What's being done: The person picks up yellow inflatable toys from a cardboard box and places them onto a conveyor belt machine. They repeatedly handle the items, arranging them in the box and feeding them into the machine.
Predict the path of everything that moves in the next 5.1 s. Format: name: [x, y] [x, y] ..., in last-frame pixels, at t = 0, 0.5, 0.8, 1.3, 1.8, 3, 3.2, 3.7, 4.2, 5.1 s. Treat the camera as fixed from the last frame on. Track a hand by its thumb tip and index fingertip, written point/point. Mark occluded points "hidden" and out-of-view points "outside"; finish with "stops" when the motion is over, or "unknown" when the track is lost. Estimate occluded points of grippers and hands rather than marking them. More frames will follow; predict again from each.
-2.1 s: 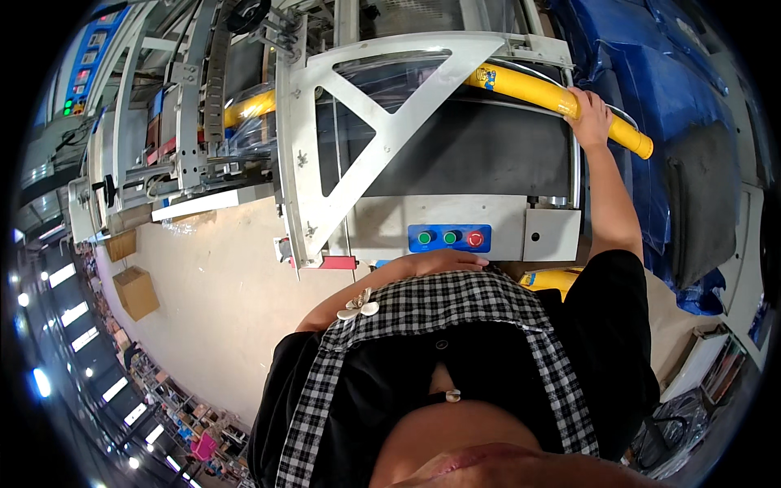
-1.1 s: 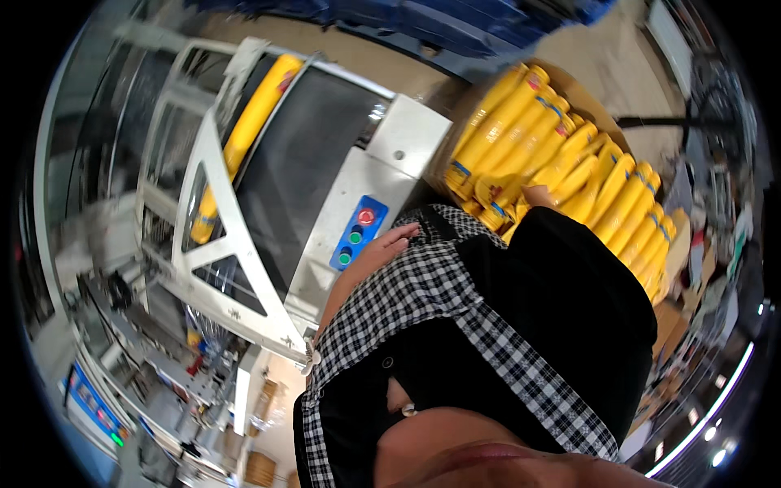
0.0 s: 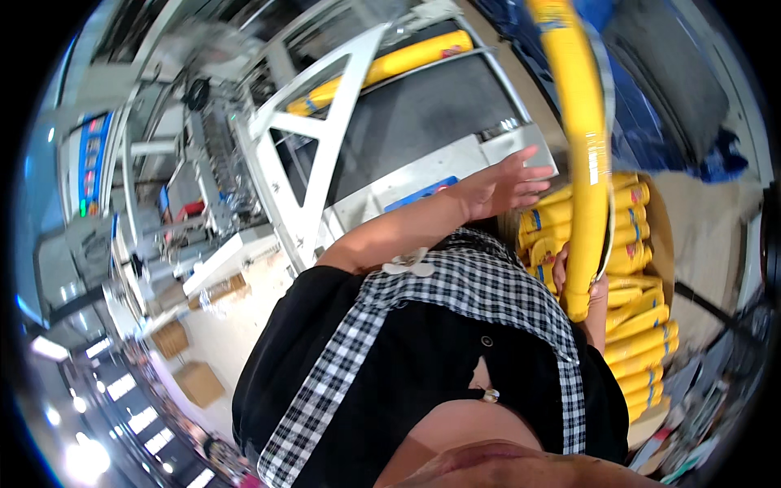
yellow rolled toy: [588, 152] [479, 170] [521, 146] [543, 137] [546, 73] [484, 57] stops
yellow rolled toy: [646, 356] [646, 356] [646, 356] [646, 356] [646, 356] [646, 356] [646, 356] [667, 334] [673, 313] [607, 141]
left hand: [523, 167]/[535, 154] [497, 202]/[500, 168] [494, 231]/[499, 213] [495, 234]/[502, 222] [492, 234]/[499, 223] [480, 253]/[494, 244] [491, 253]/[504, 246] [496, 245]/[508, 240] [509, 241]/[521, 235] [545, 192]/[547, 157]
right hand: [590, 291]/[562, 249] [503, 212]/[501, 178] [538, 187]/[541, 159] [560, 160]/[568, 135] [574, 96]/[572, 62] [597, 250]/[616, 255] [576, 282]/[581, 296] [630, 329]/[635, 350] [642, 320]/[644, 331] [574, 242]/[588, 204]

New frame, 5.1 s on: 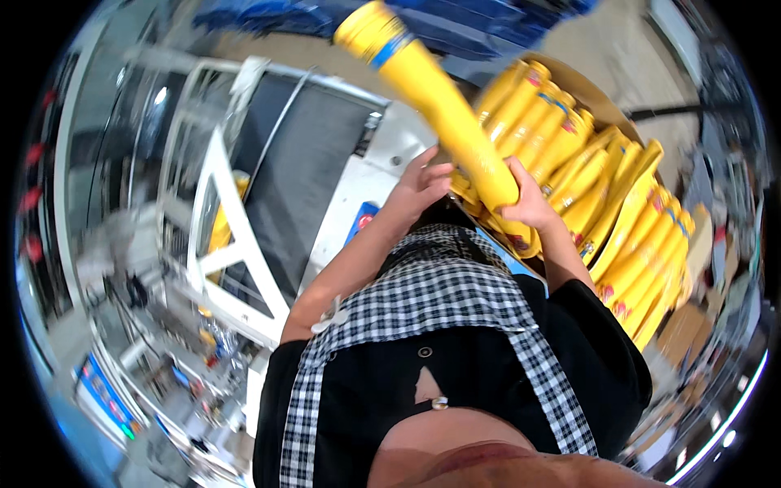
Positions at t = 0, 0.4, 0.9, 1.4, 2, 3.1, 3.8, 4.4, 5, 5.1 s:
yellow rolled toy: [454, 122] [334, 220] [349, 69] [290, 59] [253, 115] stops
yellow rolled toy: hidden hidden hidden hidden hidden [560, 133] [267, 290] [337, 129] [280, 65] [274, 74]
left hand: [445, 186]/[437, 155] [407, 197]/[404, 175] [433, 235]/[436, 214] [441, 239]/[442, 216] [435, 233]/[440, 213] [414, 224]/[422, 209] [327, 183]/[355, 155] [416, 212]/[415, 194] [411, 227]/[415, 208] [408, 229]/[415, 211]
right hand: [498, 208]/[494, 170] [437, 207]/[422, 171] [422, 44]/[398, 20] [362, 27]/[327, 11] [442, 35]/[444, 13] [541, 155]/[536, 155] [460, 202]/[415, 171] [408, 118]/[393, 86] [344, 61]/[309, 49] [336, 68]/[301, 56]

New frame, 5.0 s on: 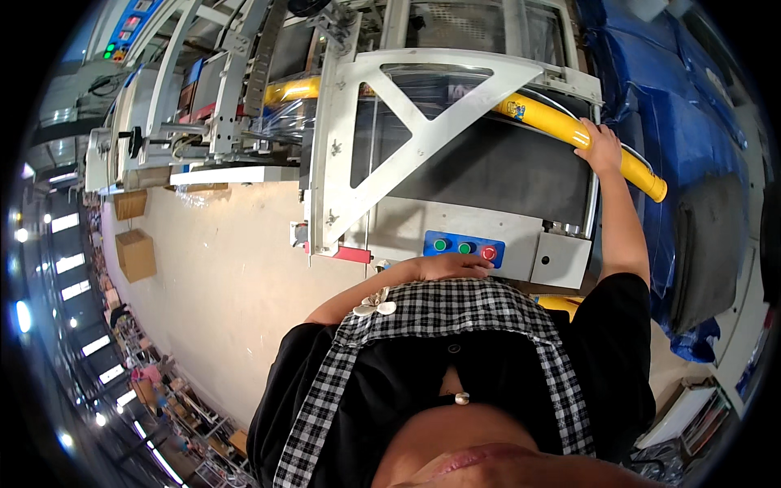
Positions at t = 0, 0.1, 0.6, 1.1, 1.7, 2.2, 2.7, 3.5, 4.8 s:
yellow rolled toy: [583, 137] [574, 131] [549, 115] [542, 109] stops
yellow rolled toy: hidden hidden hidden hidden [552, 404] [574, 382] [627, 336] [560, 219] [601, 91]
left hand: [481, 275]/[492, 268] [479, 274]/[490, 269] [478, 280]/[490, 273] [480, 298]/[490, 292] [509, 300]/[518, 296] [517, 299]/[527, 296] [584, 301]/[583, 292] [534, 264]/[547, 248] [521, 282]/[525, 276]
right hand: [581, 152]/[583, 118] [573, 146]/[574, 112] [552, 127]/[556, 96] [589, 317]/[605, 327] [549, 372]/[551, 388] [562, 366]/[553, 386] [580, 387]/[572, 345] [558, 268]/[564, 248] [601, 117]/[597, 77]

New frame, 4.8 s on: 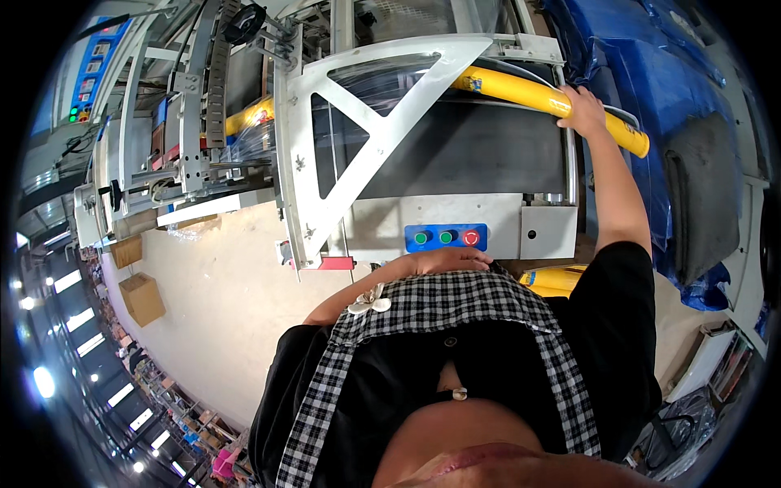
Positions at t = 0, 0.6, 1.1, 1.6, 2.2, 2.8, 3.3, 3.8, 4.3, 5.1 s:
yellow rolled toy: [555, 102] [526, 96] [526, 96] [526, 96] [526, 96] [526, 96] [526, 96] [526, 96] [526, 96] hidden
yellow rolled toy: [583, 345] [583, 345] [583, 345] [589, 327] [649, 342] [523, 167] [549, 125] [545, 72] [503, 42] [502, 40]
left hand: [484, 265]/[491, 261] [472, 277]/[486, 272] [479, 266]/[488, 264] [482, 269]/[488, 266] [610, 260]/[611, 304] [567, 226]/[570, 189] [516, 241]/[519, 223] [475, 247]/[483, 252] [472, 245]/[481, 245] [477, 267]/[492, 266]
right hand: [564, 124]/[561, 88] [581, 271]/[592, 274] [537, 313]/[535, 329] [544, 317]/[538, 320] [640, 454]/[681, 414] [575, 253]/[593, 189] [567, 169]/[577, 134] [568, 106]/[560, 78] [524, 79]/[509, 52] [553, 301]/[566, 306]

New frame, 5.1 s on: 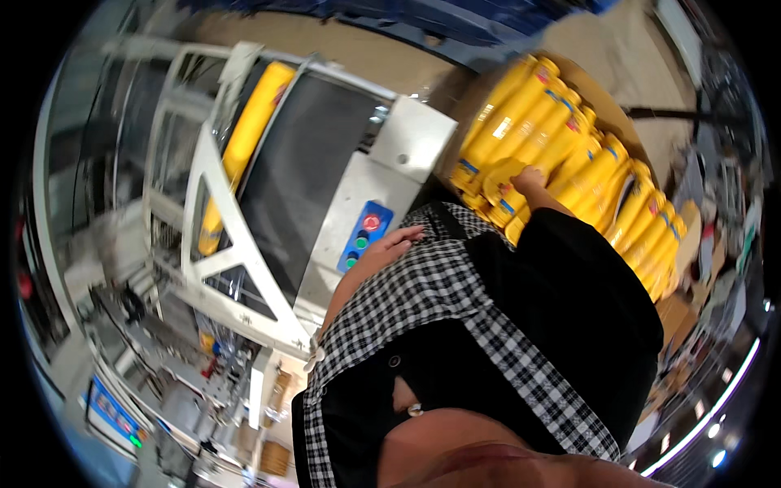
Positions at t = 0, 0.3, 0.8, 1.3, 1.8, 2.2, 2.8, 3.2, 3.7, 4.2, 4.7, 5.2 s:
yellow rolled toy: [503, 120] [503, 120] [475, 121] [427, 111] [329, 205] [313, 156] [272, 104] [253, 121] [216, 173] stops
left hand: [412, 245]/[423, 229] [395, 238]/[406, 222] [400, 248]/[406, 236] [413, 201]/[374, 150] [345, 222]/[325, 196] [340, 220]/[318, 201] [393, 234]/[398, 222] [390, 238]/[396, 226] [398, 241]/[404, 230] [411, 244]/[418, 228] [413, 251]/[419, 241] [425, 248]/[431, 239]
right hand: [509, 178]/[525, 169] [471, 154]/[491, 155] [467, 125]/[477, 123] [422, 173]/[411, 133] [377, 149]/[337, 146] [371, 107]/[346, 96] [329, 63]/[307, 53] [312, 77]/[285, 68] [337, 74]/[334, 67] [497, 156]/[514, 166] [485, 137]/[506, 146] [509, 148]/[508, 155]

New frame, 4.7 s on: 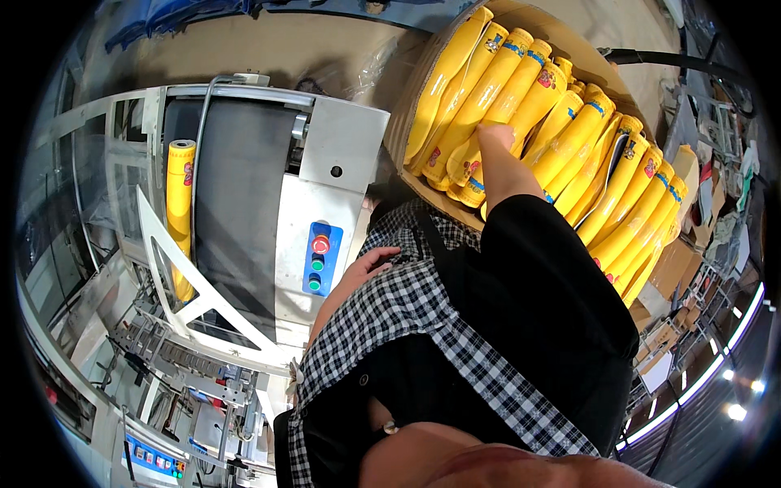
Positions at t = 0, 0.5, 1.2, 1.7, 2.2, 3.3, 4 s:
yellow rolled toy: [503, 107] [498, 136] [483, 161] [259, 310] [220, 192] [154, 227] [154, 227]
yellow rolled toy: [520, 124] [520, 124] hidden hidden hidden hidden [507, 113]
left hand: [391, 263]/[398, 250] [403, 261]/[411, 248] [400, 239]/[404, 217] [357, 243]/[355, 201] [376, 220]/[377, 194] [398, 241]/[408, 221] [393, 264]/[403, 248]
right hand: [479, 124]/[502, 134] [504, 141]/[504, 146] [502, 174]/[489, 163] [400, 235]/[374, 203] [323, 95]/[290, 75] [483, 83]/[504, 79] [476, 122]/[504, 136]

